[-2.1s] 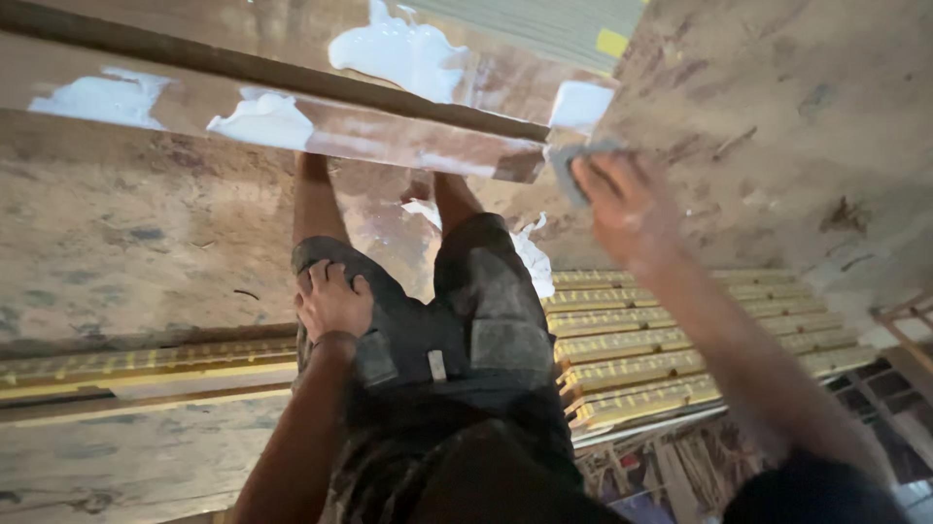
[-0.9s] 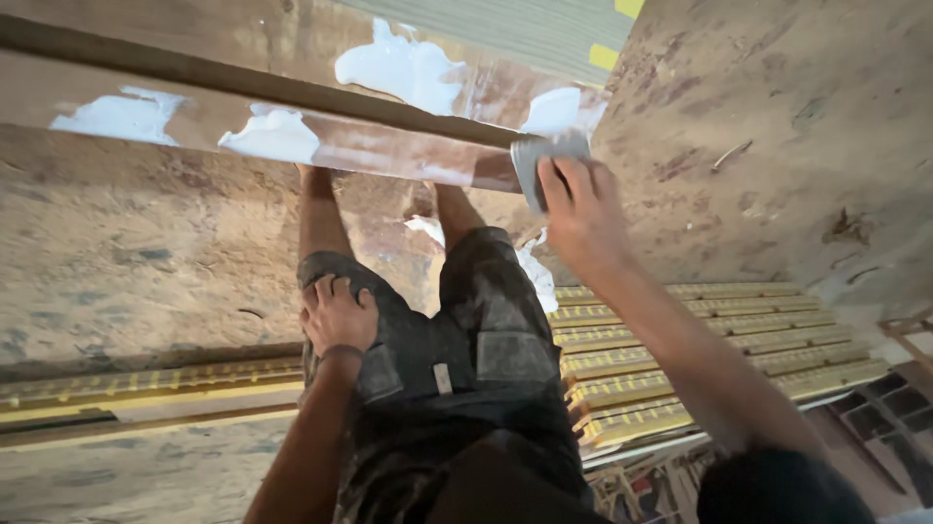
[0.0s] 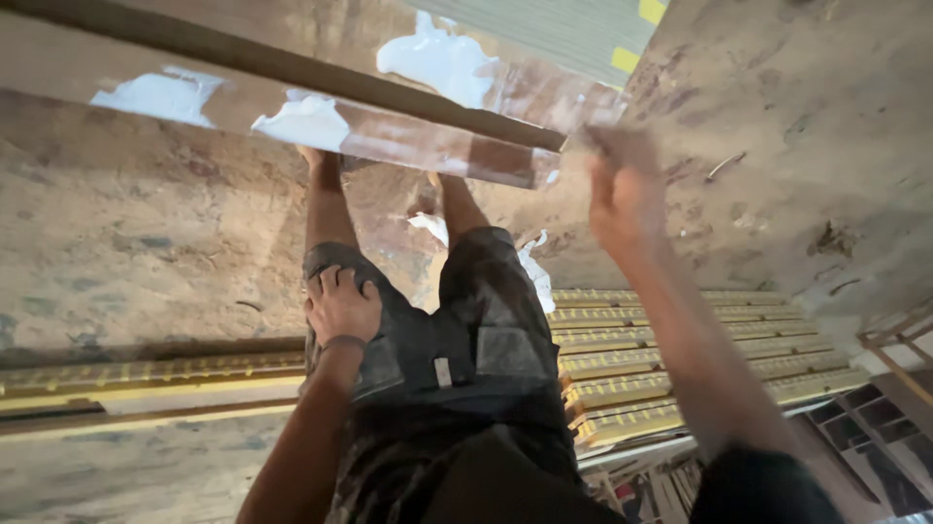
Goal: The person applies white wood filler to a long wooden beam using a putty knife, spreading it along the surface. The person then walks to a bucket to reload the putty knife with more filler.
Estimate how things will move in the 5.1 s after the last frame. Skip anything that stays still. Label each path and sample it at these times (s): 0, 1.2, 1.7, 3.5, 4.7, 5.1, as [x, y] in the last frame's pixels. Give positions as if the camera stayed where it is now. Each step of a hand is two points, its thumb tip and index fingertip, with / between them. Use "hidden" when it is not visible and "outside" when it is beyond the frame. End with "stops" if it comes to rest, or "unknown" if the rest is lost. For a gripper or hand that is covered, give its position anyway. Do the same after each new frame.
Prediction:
gray flat putty scraper: [583, 143] [490, 63] [514, 79] outside [477, 50] [383, 149]
left hand: [368, 283]/[351, 270] [327, 267]/[310, 251] [236, 279]/[209, 258] [146, 280]/[133, 260] [145, 273]/[127, 252] [138, 269]/[121, 248]
right hand: [589, 162]/[581, 130] [499, 79]/[500, 64] [513, 92]/[511, 72] outside [512, 93]/[484, 40] [405, 197]/[407, 151]

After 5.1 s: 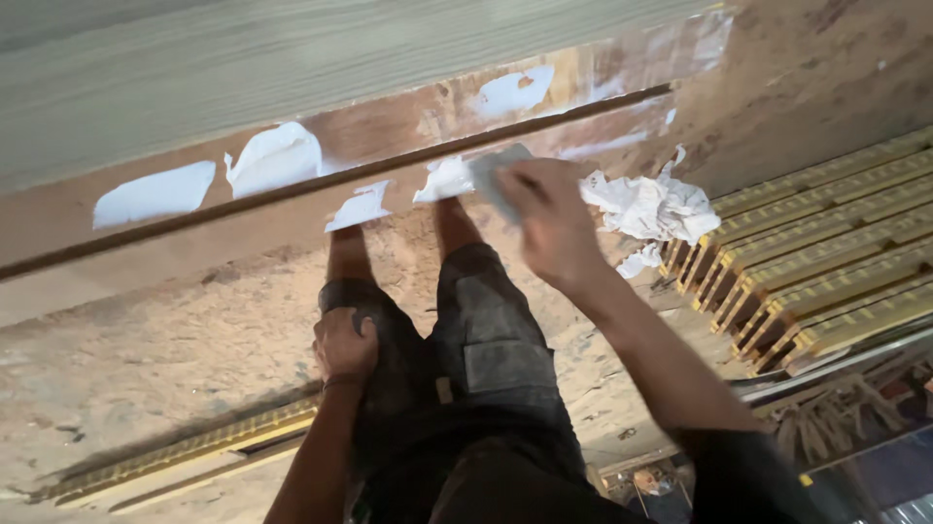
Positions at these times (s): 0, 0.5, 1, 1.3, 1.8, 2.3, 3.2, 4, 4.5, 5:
gray flat putty scraper: [503, 178] [565, 148] [508, 111] [507, 119] [504, 154] [523, 98] [706, 27] [218, 201] [358, 155] [358, 119]
right hand: [534, 207]/[523, 171] [576, 162]/[579, 138] [493, 137]/[498, 99] [496, 149]/[494, 109] [512, 188]/[489, 152] [522, 121]/[536, 94] [693, 61]/[699, 30] [261, 216]/[211, 192] [390, 181]/[345, 147] [401, 145]/[365, 125]

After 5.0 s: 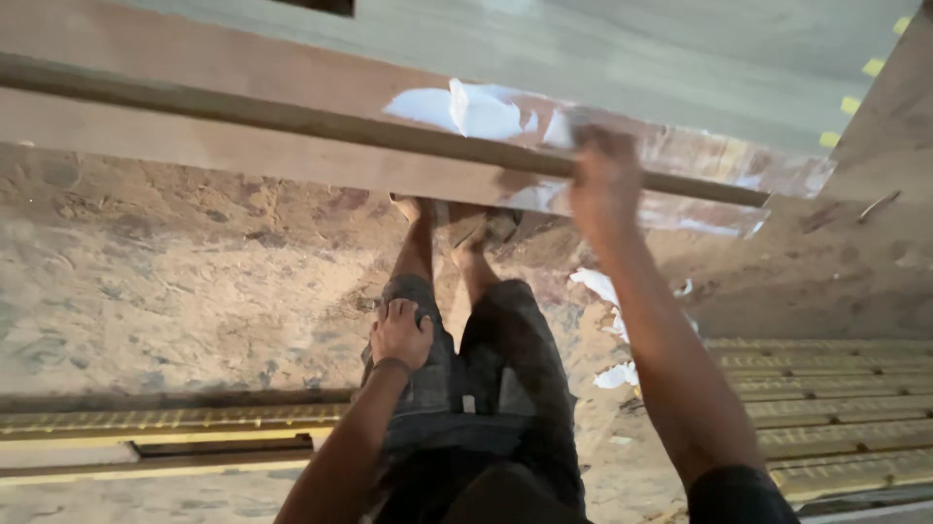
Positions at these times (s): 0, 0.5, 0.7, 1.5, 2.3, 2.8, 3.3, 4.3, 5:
gray flat putty scraper: [574, 130] [653, 210] [592, 233] [695, 208] [506, 197] [488, 197] [449, 185] [353, 178] [629, 213]
left hand: [426, 319]/[414, 306] [423, 327]/[414, 314] [410, 328]/[403, 317] [346, 325]/[330, 312] [363, 331]/[353, 320] unknown
right hand: [593, 161]/[581, 135] [637, 242]/[653, 213] [600, 251]/[602, 238] [703, 221]/[705, 210] [507, 218]/[509, 195] [479, 215]/[487, 194] [451, 216]/[460, 191] [357, 214]/[336, 172] [608, 218]/[614, 211]

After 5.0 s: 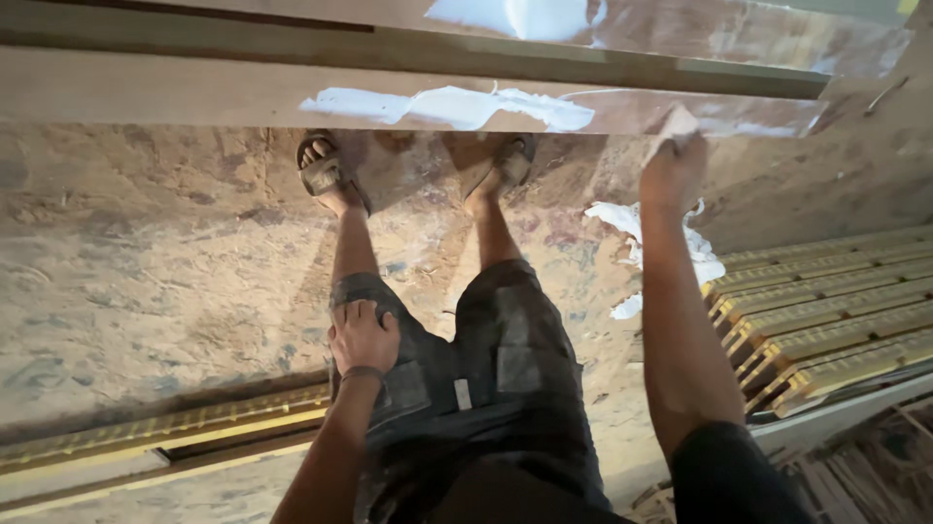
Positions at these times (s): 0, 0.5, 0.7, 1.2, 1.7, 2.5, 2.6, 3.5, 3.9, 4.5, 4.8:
gray flat putty scraper: [675, 130] [599, 119] [594, 128] [491, 108] [459, 144] [611, 129] [578, 122] [340, 141] [445, 105] [693, 49] [535, 16]
left hand: [388, 315]/[372, 305] [385, 316]/[372, 307] [384, 316]/[371, 308] [388, 314]/[372, 305] [392, 317]/[377, 309] [391, 315]/[376, 308] [389, 314]/[375, 307] [370, 315]/[360, 308] [370, 310]/[353, 297] [299, 317]/[286, 308] [280, 311]/[266, 303]
right hand: [652, 139]/[656, 130] [578, 141]/[594, 122] [595, 145]/[601, 126] [488, 131]/[483, 109] [457, 176]/[443, 132] [600, 151]/[598, 132] [566, 135]/[566, 115] [357, 172]/[322, 137] [463, 132]/[461, 116] [692, 60]/[690, 43] [539, 47]/[538, 4]

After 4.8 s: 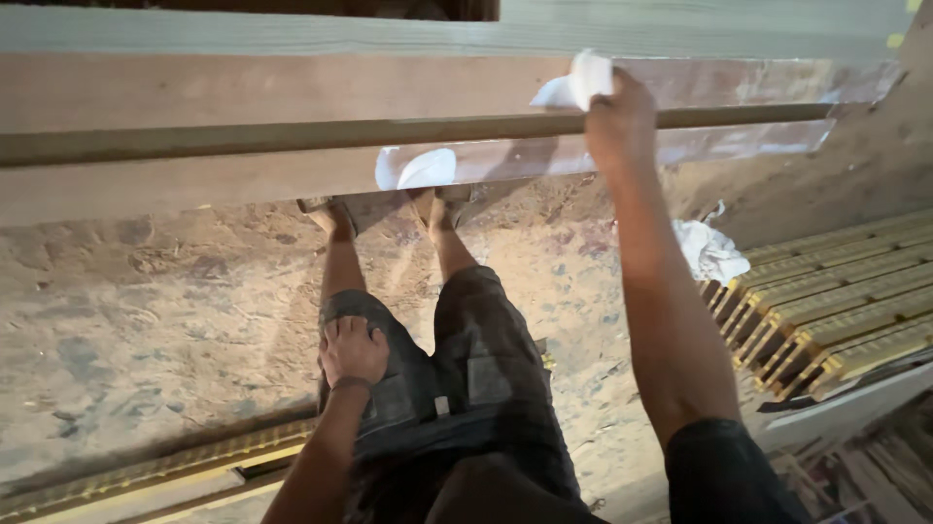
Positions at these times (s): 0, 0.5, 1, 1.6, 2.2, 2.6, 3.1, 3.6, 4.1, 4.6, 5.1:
gray flat putty scraper: [593, 80] [524, 90] [442, 96] [305, 177] [566, 35] [609, 90] [540, 160] [638, 79] [356, 101] [396, 136] [353, 102]
right hand: [598, 104]/[595, 71] [540, 110]/[517, 84] [461, 139]/[432, 88] [361, 200]/[335, 170] [591, 40]/[616, 17] [616, 113]/[611, 72] [560, 189]/[560, 154] [626, 103]/[621, 99] [369, 111]/[373, 103] [410, 166]/[380, 126] [354, 141]/[329, 115]

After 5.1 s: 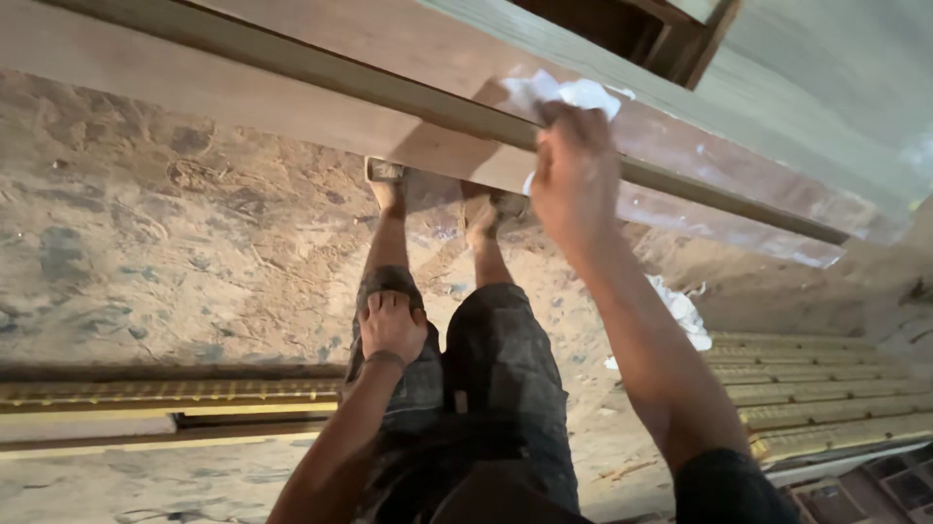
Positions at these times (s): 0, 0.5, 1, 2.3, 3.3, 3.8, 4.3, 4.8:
gray flat putty scraper: [561, 116] [439, 100] [629, 86] [620, 146] [377, 56] outside [514, 2] [612, 68]
left hand: [418, 311]/[404, 301] [410, 291]/[401, 282] [410, 290]/[397, 282] [331, 269]/[312, 260] [281, 265]/[270, 254] stops
right hand: [541, 148]/[534, 119] [445, 147]/[437, 90] [649, 87]/[658, 93] [619, 167]/[619, 155] [397, 105]/[372, 44] [246, 79]/outside [531, 33]/[552, 64] [629, 84]/[640, 90]

